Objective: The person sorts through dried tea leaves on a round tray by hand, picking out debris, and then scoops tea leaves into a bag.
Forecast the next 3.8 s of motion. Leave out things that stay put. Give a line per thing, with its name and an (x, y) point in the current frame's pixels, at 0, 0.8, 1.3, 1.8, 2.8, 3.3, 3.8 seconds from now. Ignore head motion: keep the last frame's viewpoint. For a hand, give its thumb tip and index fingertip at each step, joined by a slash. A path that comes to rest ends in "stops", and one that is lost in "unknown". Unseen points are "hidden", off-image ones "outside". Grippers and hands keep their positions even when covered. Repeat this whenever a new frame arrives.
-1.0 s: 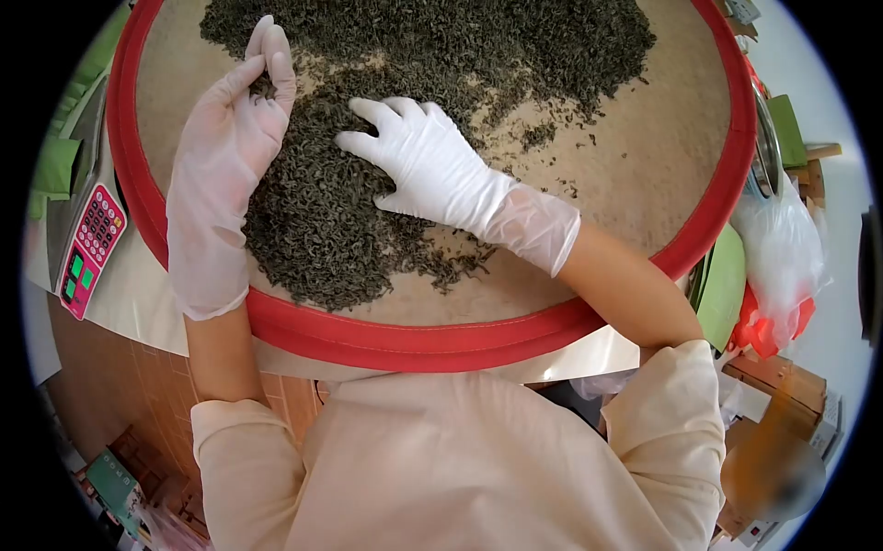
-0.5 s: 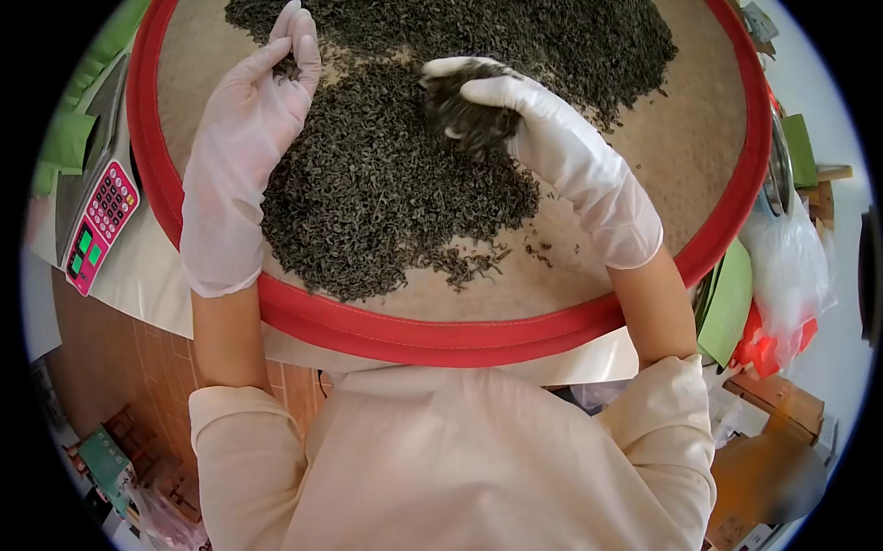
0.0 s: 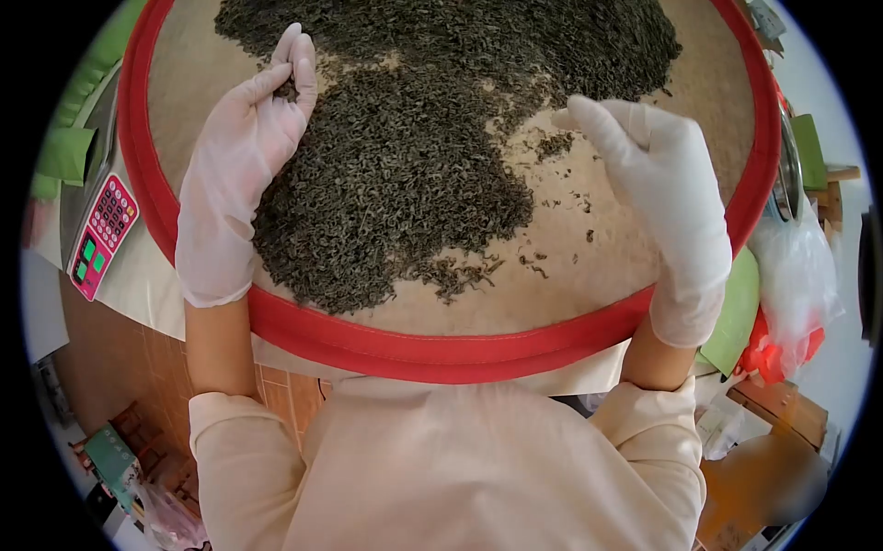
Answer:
green tea pouch: (66, 154) (66, 154) (66, 154) (66, 154) (66, 154) hidden (259, 97)
left hand: (273, 68)/(293, 32) (828, 141)/(823, 141) unknown
right hand: (574, 129)/(576, 121) (744, 266)/(743, 260) (747, 250)/(742, 243) (613, 171)/(599, 149) (444, 245)/(456, 172) (346, 252)/(309, 153) unknown

